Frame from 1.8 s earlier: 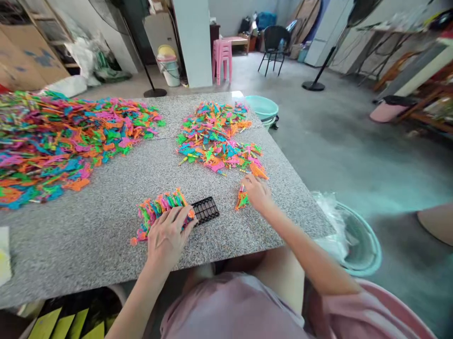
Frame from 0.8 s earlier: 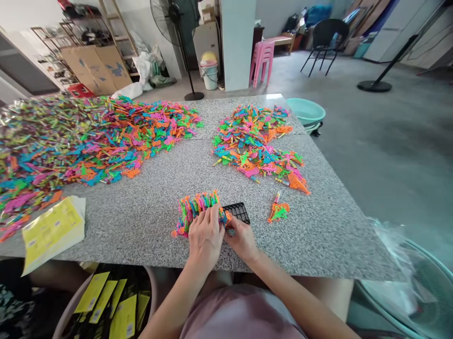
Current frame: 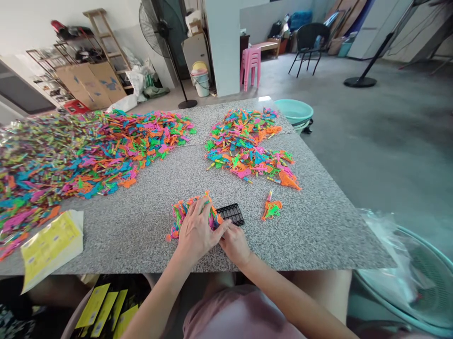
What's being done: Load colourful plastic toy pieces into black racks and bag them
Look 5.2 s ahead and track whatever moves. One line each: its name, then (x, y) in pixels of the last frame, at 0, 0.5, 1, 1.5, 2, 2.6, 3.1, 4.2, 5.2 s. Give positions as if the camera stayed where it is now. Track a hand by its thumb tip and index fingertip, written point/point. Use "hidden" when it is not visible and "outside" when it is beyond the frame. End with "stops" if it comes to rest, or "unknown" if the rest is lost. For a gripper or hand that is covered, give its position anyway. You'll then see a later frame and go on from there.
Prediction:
green and orange plastic toy: (271, 208) (271, 208) (271, 208) (258, 203) (230, 201) (213, 205) hidden hidden hidden
orange plastic toy: (287, 179) (287, 179) (287, 179) (287, 179) (287, 179) (287, 179) (287, 179) (231, 214) (219, 219)
left hand: (223, 221)/(215, 204) (214, 220)/(216, 203) (216, 219)/(216, 209) (216, 221)/(217, 210) (216, 223)/(218, 209) (216, 219)/(220, 203) (215, 219)/(219, 207) (216, 220)/(220, 207) (221, 221)/(221, 211)
right hand: (217, 233)/(216, 232) (221, 232)/(218, 233) (241, 218)/(232, 217) (257, 208)/(252, 207) (221, 212)/(220, 206) (213, 207)/(209, 204) (269, 183)/(264, 180) (224, 230)/(224, 226) (234, 210)/(232, 205)

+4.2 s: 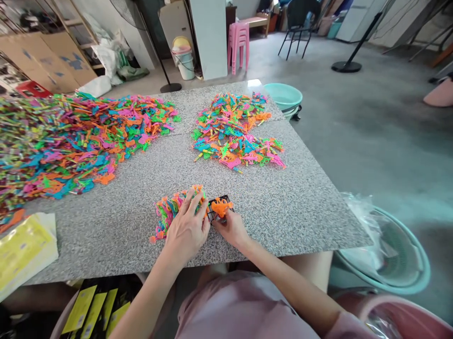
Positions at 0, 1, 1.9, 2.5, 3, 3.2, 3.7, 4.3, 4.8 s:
orange plastic toy: (221, 207) (209, 214) hidden hidden hidden hidden hidden hidden hidden
pink and orange plastic toy: hidden (233, 162) (231, 182) (210, 197) (206, 198) (205, 196) (205, 199) hidden hidden
green and orange plastic toy: hidden hidden (251, 178) (251, 178) (251, 178) (251, 178) (251, 178) (248, 187) (234, 196)
right hand: (215, 224)/(214, 220) (225, 203)/(222, 197) (231, 200)/(232, 196) (207, 204)/(203, 198) (204, 203)/(202, 200) (204, 203)/(202, 199) (203, 203)/(200, 201) (237, 203)/(233, 205) (240, 212)/(240, 206)

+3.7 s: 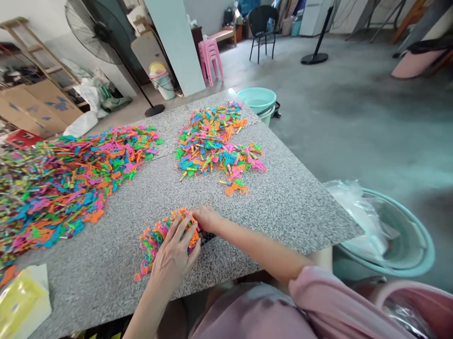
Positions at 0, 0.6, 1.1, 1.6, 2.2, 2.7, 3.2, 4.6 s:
green and orange plastic toy: (236, 187) (234, 198) (223, 210) (216, 216) (262, 255) (283, 271) (284, 269) (292, 289)
left hand: (197, 239)/(200, 223) (197, 240)/(199, 223) (197, 240)/(199, 224) (203, 242)/(198, 223) (267, 267)/(267, 264) (281, 281)/(288, 283) (276, 279)/(287, 276) (281, 293)/(295, 309)
right hand: (192, 223)/(190, 222) (226, 217)/(223, 219) (231, 225)/(230, 219) (219, 239)/(216, 237) (272, 259)/(274, 256) (288, 273)/(285, 280) (286, 270)/(285, 283) (280, 283)/(287, 308)

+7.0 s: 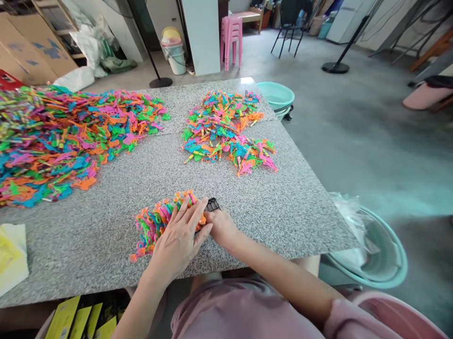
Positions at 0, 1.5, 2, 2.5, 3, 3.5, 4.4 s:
pink and orange plastic toy: (246, 167) (204, 199) (195, 204) (193, 203) (189, 198) hidden hidden
blue plastic toy: hidden (241, 150) (241, 150) (241, 150) (241, 150) (240, 152) (196, 214)
left hand: (207, 226)/(207, 203) (195, 229)/(199, 217) (196, 228)/(205, 211) (195, 227)/(205, 213) (192, 223)/(200, 209) (192, 224)/(198, 211) (195, 226)/(201, 202)
right hand: (206, 223)/(205, 224) (196, 211)/(194, 208) (191, 209)/(190, 211) (194, 211)/(190, 212) (193, 208)/(189, 207) (238, 166)/(240, 164) (202, 220)/(201, 218)

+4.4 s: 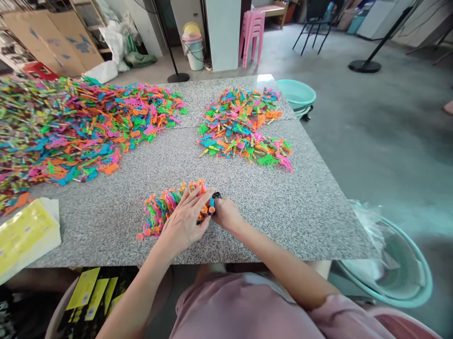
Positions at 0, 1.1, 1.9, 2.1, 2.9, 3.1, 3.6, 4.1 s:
green plastic toy: (267, 161) (243, 182) (229, 191) (213, 190) (206, 186) stops
pink plastic toy: (285, 163) (285, 163) (285, 163) (285, 163) (270, 169) (267, 177) (227, 198) (219, 198)
left hand: (209, 216)/(216, 194) (207, 214)/(212, 203) stops
right hand: (214, 212)/(213, 210) (245, 175)/(242, 179) (218, 201)/(217, 196) (211, 199)/(206, 195) (278, 184)/(270, 180) (273, 179)/(265, 177) (221, 212)/(225, 200) (217, 212)/(217, 202)

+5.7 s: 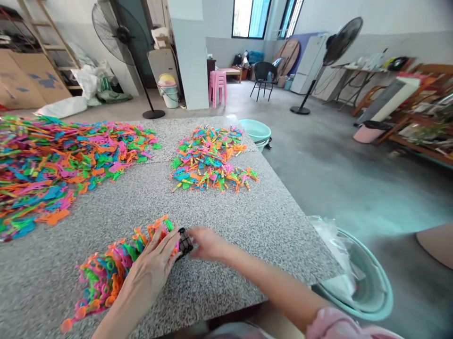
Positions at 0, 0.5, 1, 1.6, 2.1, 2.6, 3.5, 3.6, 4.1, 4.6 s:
green and orange plastic toy: hidden hidden hidden hidden hidden hidden (213, 200) (200, 222) (189, 238) (178, 243)
right hand: (197, 241)/(191, 228) (246, 189)/(239, 187) unknown

